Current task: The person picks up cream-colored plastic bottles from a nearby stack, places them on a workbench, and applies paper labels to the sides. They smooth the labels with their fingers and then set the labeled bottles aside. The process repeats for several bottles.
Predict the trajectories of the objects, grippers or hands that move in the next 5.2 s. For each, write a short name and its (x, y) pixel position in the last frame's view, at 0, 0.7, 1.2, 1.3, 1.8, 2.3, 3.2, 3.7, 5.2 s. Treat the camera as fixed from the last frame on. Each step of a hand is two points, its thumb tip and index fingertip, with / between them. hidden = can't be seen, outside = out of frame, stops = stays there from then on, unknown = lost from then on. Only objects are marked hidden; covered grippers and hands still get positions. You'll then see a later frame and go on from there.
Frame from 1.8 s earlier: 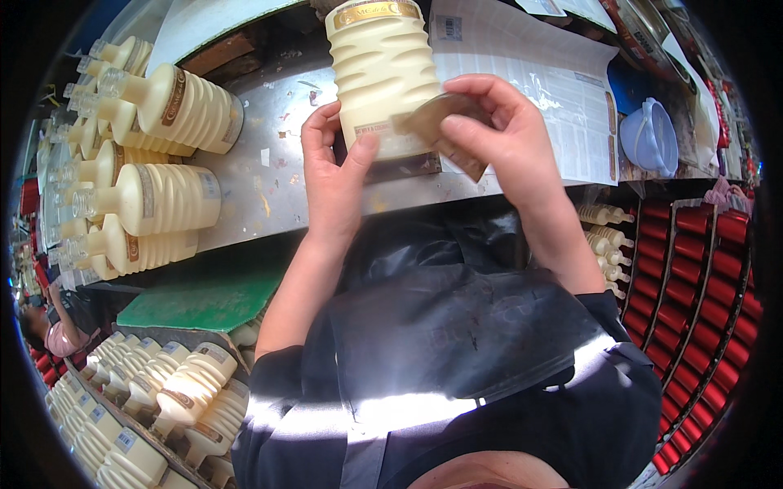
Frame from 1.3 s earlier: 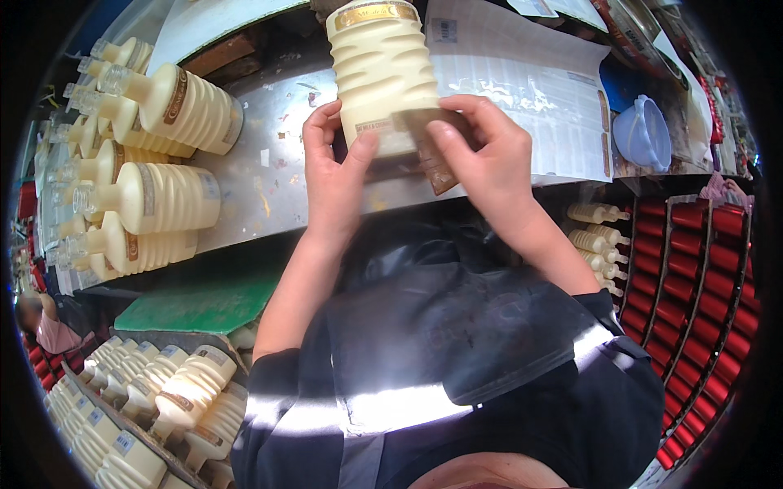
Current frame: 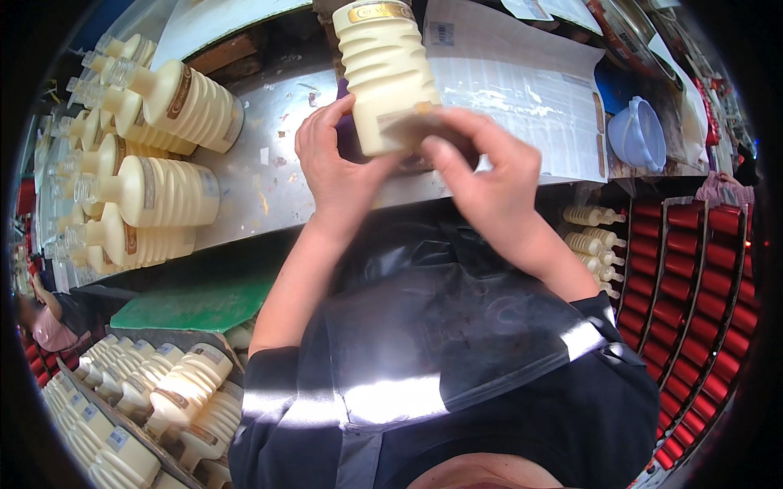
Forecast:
brown flat scraper: (416, 128) (438, 137) (450, 139) (452, 140) (450, 140) (449, 147) (446, 145) (451, 139) (446, 142)
left hand: (396, 146)/(353, 100) (340, 120)/(341, 102) (351, 119)/(337, 103) (346, 119)/(336, 102) (352, 118)/(333, 100) (391, 150)/(344, 101) (401, 149)/(359, 101) (346, 125)/(336, 102) (349, 91)/(310, 62)
right hand: (432, 146)/(435, 111) (445, 126)/(448, 119) (452, 130)/(454, 111) (458, 127)/(458, 111) (453, 128)/(454, 112) (453, 134)/(458, 108) (457, 129)/(460, 106) (459, 123)/(463, 105) (457, 126)/(456, 114)

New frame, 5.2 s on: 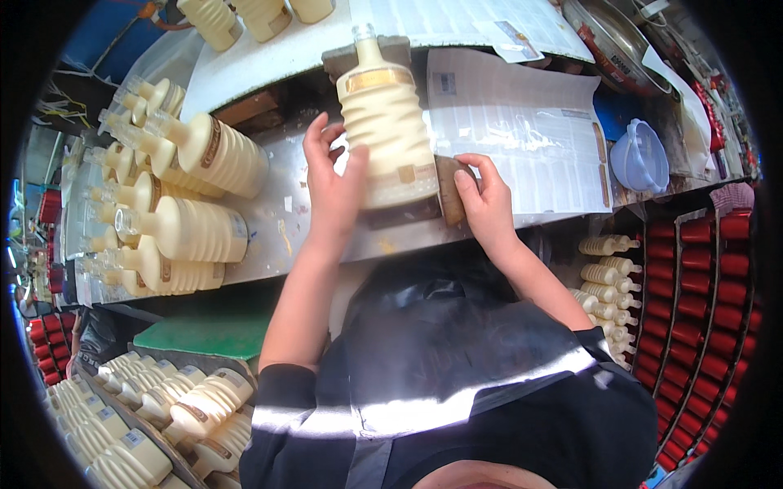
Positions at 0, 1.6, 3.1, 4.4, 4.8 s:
cream ribbed bottle: (388, 134) (156, 84) (184, 62) stops
cream ribbed bottle: hidden (558, 340) (619, 257) (380, 126) (373, 125)
brown flat scraper: (450, 189) hidden hidden (545, 202) (567, 202)
left hand: (360, 147)/(326, 119) (127, 42)/(110, 71) (553, 265)/(599, 202) (385, 150)/(330, 106) (369, 146)/(321, 108)
right hand: (459, 175)/(460, 162) (568, 343)/(573, 353) (658, 284)/(671, 265) (543, 160)/(548, 148) (575, 165)/(581, 145)

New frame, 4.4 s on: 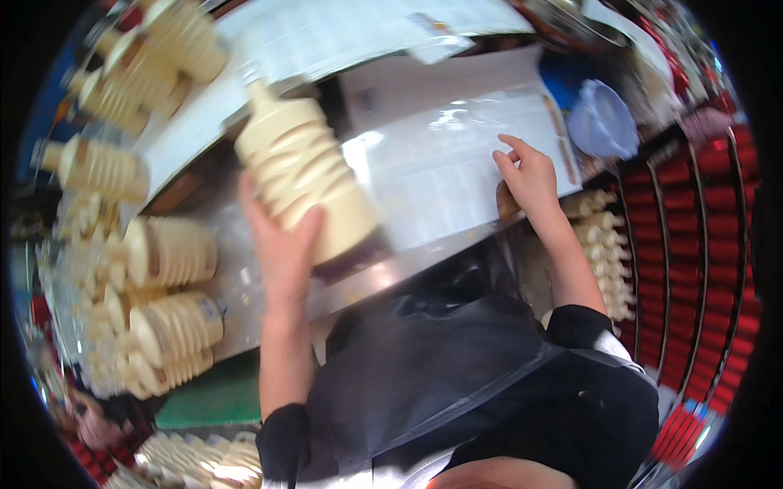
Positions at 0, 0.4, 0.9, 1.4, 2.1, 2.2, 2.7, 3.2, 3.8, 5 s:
brown flat scraper: (505, 200) (530, 187) (489, 195) (520, 193) (555, 225) (551, 221) (336, 155) (358, 148) (362, 152) (389, 146)
translucent strip label: (521, 91) (521, 91) (492, 113) (492, 126) (545, 189) (543, 189) (252, 141) (271, 130) (279, 130) (281, 130)
left hand: (316, 209)/(250, 172) (298, 210)/(242, 178) (301, 214)/(242, 181) (305, 207)/(248, 175) (281, 191)/(262, 165) (284, 190)/(268, 165) (241, 161)/(243, 139) (247, 140)/(252, 131) (257, 144)/(251, 132) (270, 160)/(257, 141)
right hand: (494, 156)/(497, 140) (532, 146)/(534, 122) (493, 145)/(481, 126) (526, 155)/(514, 134) (558, 190)/(557, 197) (550, 181)/(552, 187) (277, 103)/(284, 109) (310, 104)/(315, 110) (320, 104)/(326, 110) (331, 87)/(320, 102)

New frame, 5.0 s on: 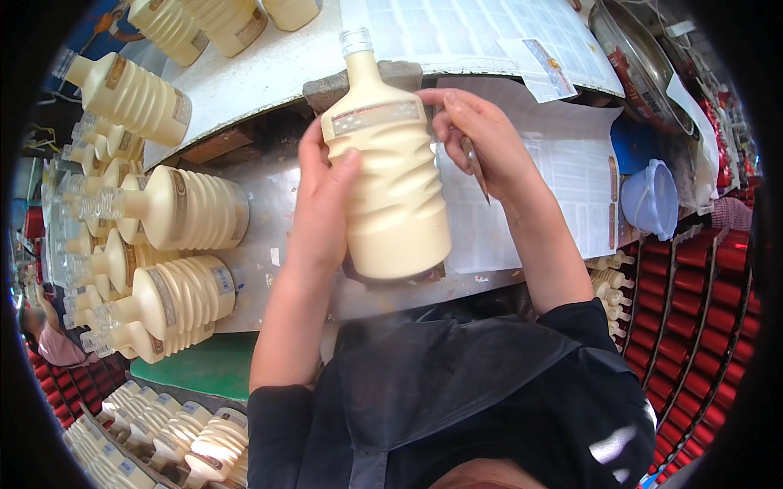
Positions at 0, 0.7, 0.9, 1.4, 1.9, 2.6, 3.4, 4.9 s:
brown flat scraper: (477, 170) (471, 171) (474, 173) (456, 173) (466, 163) (445, 192) (441, 195) (357, 113)
translucent strip label: (376, 117) (391, 113) (389, 113) (382, 115) (383, 115) (372, 120) (368, 122) hidden
right hand: (440, 88)/(413, 96) (434, 103)/(413, 102) (435, 101)/(414, 102) (414, 100)/(412, 105) (428, 92)/(415, 103) (410, 113)/(408, 106) (404, 114)/(406, 110) (391, 108)/(381, 86)

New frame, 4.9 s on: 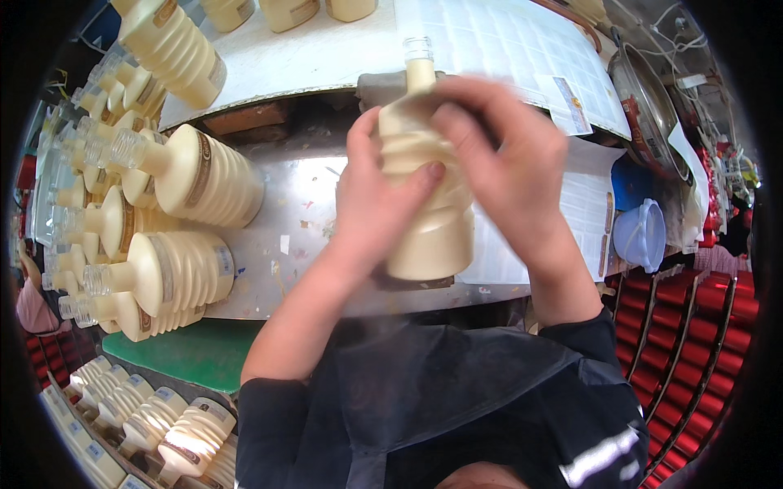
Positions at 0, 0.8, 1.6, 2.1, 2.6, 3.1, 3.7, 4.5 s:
brown flat scraper: (420, 112) (483, 92) (469, 86) (515, 125) (489, 197) (501, 292) (506, 323) (469, 309)
barcode label: hidden hidden hidden hidden hidden (495, 222) (496, 281) (429, 235)
left hand: (433, 159)/(377, 115) (395, 132)/(382, 117) (435, 190)/(377, 113) (415, 203)/(351, 134) (411, 220)/(356, 157) (391, 204)/(364, 158) (401, 252)/(368, 203) (405, 235)/(374, 185)
right hand: (451, 115)/(449, 94) (488, 93)/(500, 68) (476, 86)/(485, 56) (530, 122)/(532, 95) (492, 159)/(483, 147) (505, 260)/(507, 231) (502, 281)/(500, 275) (459, 251)/(466, 227)

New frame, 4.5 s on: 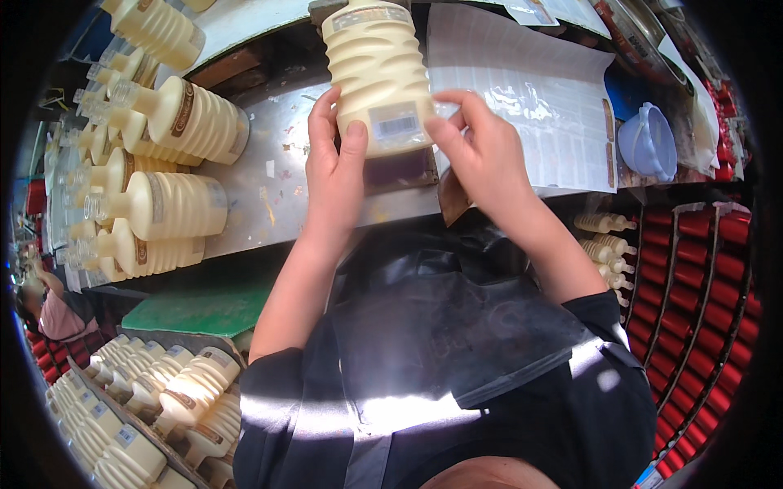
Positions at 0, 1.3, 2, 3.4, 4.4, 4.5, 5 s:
cream ribbed bottle: (380, 79) (379, 81) (380, 81) (382, 78) (354, 76) (352, 73) (362, 74)
brown flat scraper: (453, 198) (448, 188) (446, 112) hidden hidden hidden (584, 212)
barcode label: (395, 123) (389, 127) (395, 129) (399, 123) (376, 123) (378, 122) hidden
left hand: (365, 120)/(337, 90) (382, 129)/(330, 94) (385, 131)/(334, 93) (323, 113)/(332, 92) (358, 146)/(319, 106) (355, 149)/(312, 104) (370, 143)/(329, 88)
right hand: (425, 130)/(435, 114) (408, 128)/(425, 96) (449, 84)/(434, 74) (374, 166)/(362, 144) (399, 167)/(392, 148) (399, 168)/(395, 148) (608, 195)/(610, 181)

